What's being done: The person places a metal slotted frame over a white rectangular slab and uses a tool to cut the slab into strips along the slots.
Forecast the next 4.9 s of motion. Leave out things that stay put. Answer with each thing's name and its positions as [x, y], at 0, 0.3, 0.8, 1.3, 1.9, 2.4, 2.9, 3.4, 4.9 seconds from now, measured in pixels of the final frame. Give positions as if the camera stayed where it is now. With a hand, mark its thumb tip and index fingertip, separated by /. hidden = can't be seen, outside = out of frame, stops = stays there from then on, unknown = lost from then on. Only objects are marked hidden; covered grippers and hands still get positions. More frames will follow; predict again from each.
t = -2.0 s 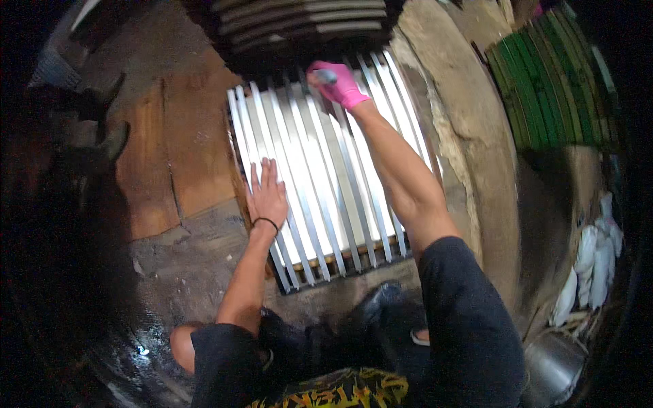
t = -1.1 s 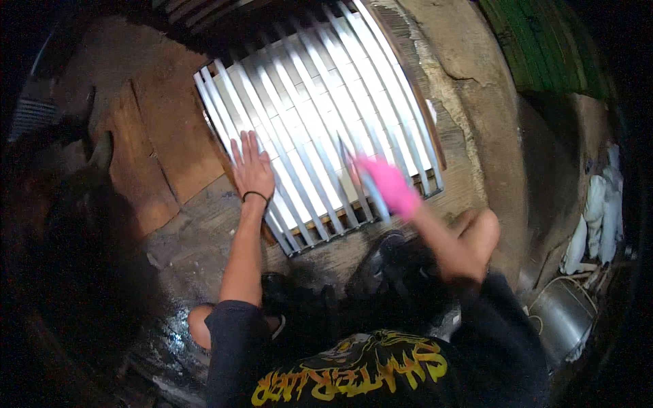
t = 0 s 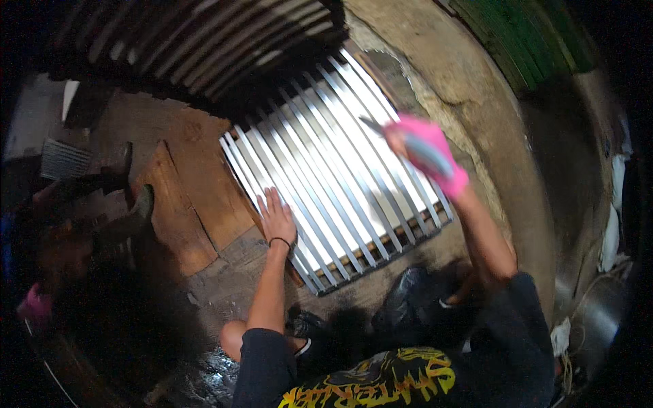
metal slotted frame: [334, 171] [327, 177] [322, 169] [335, 173] [321, 178] [334, 172] [334, 175] [334, 173] [390, 385]
knife with grey-blue handle: [405, 141] [324, 45] [313, 53] [446, 244] [334, 61] [450, 163] [361, 75] [463, 229] [533, 388]
left hand: [282, 204]/[269, 187] [284, 203]/[271, 186] [284, 203]/[272, 187] [280, 205]/[267, 188] [282, 203]/[269, 186] [280, 206]/[269, 189] [286, 205]/[273, 188] [283, 202]/[271, 185] [249, 367]/[252, 368]
right hand: [391, 141]/[384, 134] [313, 61]/[317, 57] [308, 67]/[316, 67] [433, 236]/[428, 230] [330, 69]/[336, 70] [438, 169]/[432, 162] [352, 74]/[352, 69] [456, 228]/[451, 224] outside/[525, 394]

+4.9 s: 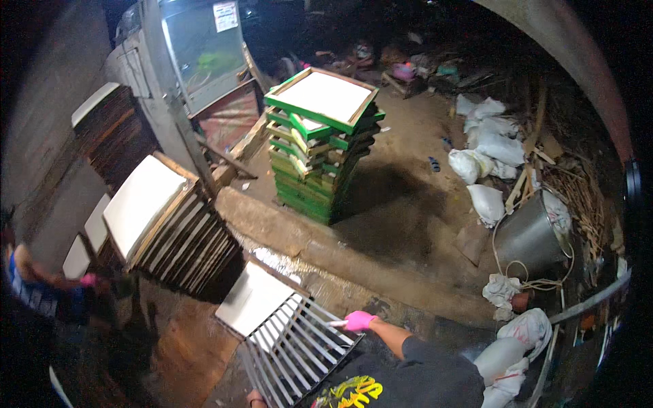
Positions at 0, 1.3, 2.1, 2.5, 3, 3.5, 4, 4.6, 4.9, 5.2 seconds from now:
metal slotted frame: [293, 349] outside outside outside outside outside outside outside outside outside
knife with grey-blue handle: [338, 323] [294, 383] outside outside outside outside [381, 393] [387, 384] [392, 387] [392, 388]
left hand: [256, 385]/[259, 389] outside outside outside outside outside outside outside outside outside
right hand: [344, 331]/[348, 329] [308, 388]/[309, 378] outside outside outside outside [382, 397]/[382, 398] [386, 392]/[388, 393] [391, 395]/[394, 395] [389, 397]/[390, 398]

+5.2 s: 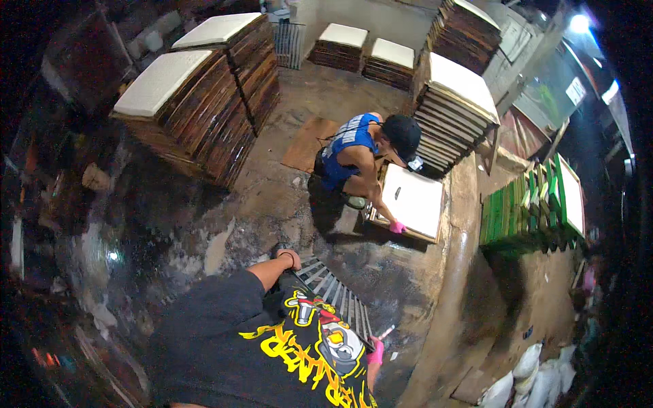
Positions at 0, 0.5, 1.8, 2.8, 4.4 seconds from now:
metal slotted frame: [334, 294] [331, 291] [337, 289] [357, 314] [394, 230]
knife with grey-blue handle: [385, 335] [383, 327] [389, 330] [379, 370] [436, 250]
left hand: [293, 267]/[291, 264] [289, 265]/[283, 263] [299, 267]/[297, 264] [333, 275]/[331, 272] [347, 228]/[343, 235]
right hand: [372, 335]/[370, 336] [373, 328]/[370, 330] [378, 332]/[374, 332] [373, 372]/[369, 372] [444, 262]/[441, 268]

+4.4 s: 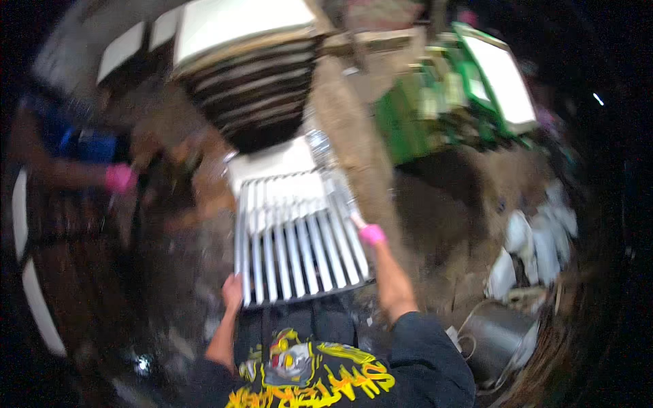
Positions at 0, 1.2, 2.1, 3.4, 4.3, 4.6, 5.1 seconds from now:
metal slotted frame: [296, 235] [293, 174] [299, 179] stops
knife with grey-blue handle: [357, 219] [349, 178] [353, 194] [261, 156] [274, 141] [292, 227] [285, 141]
left hand: [248, 269]/[250, 275] [272, 222]/[267, 219] [275, 230]/[272, 228] [269, 192]/[254, 187] [270, 191]/[258, 186] [266, 193]/[257, 189] [277, 192]/[252, 184]
right hand: [372, 228]/[374, 233] [350, 182]/[352, 173] [358, 201]/[360, 195] [258, 155]/[259, 151] [270, 142]/[270, 138] [288, 219]/[288, 220] [279, 142]/[281, 138]

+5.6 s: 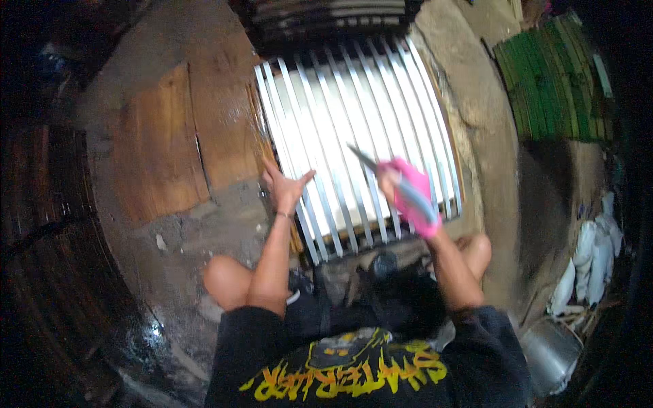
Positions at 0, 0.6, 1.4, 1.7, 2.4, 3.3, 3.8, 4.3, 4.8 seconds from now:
knife with grey-blue handle: [393, 182] [395, 267] [410, 266] [413, 67] [455, 135] [471, 158] [404, 60] [458, 254] [433, 34]
left hand: [315, 173]/[262, 158] [316, 171]/[263, 158] [315, 170]/[262, 156] [314, 168]/[260, 153] [314, 167]/[263, 152] [309, 169]/[260, 154] [311, 165]/[264, 150] [306, 165]/[260, 149] [308, 161]/[272, 127]
right hand: [382, 179]/[379, 171] [392, 247]/[389, 243] [410, 242]/[403, 243] [404, 70]/[407, 64] [442, 134]/[441, 127] [461, 155]/[459, 148] [394, 58]/[398, 50] [453, 244]/[454, 236] [426, 38]/[427, 34]

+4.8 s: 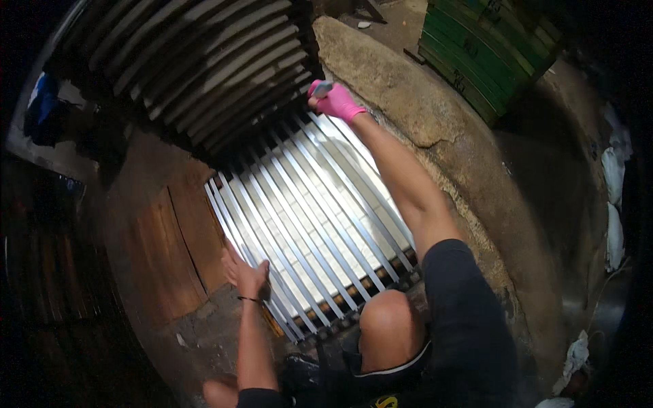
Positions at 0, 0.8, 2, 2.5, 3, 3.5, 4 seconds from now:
metal slotted frame: [311, 221] [316, 220] [320, 223] [313, 224] [263, 215] outside outside
knife with grey-blue handle: [320, 92] [451, 238] [457, 272] [443, 223] [507, 275] outside outside
left hand: [267, 261]/[226, 241] [264, 262]/[227, 252] [262, 260]/[233, 257] [262, 279]/[256, 282] [208, 318]/[221, 317] outside outside
right hand: [314, 102]/[316, 96] [437, 236]/[432, 232] [448, 269]/[446, 268] [437, 239]/[435, 235] [485, 293]/[482, 275] outside unknown

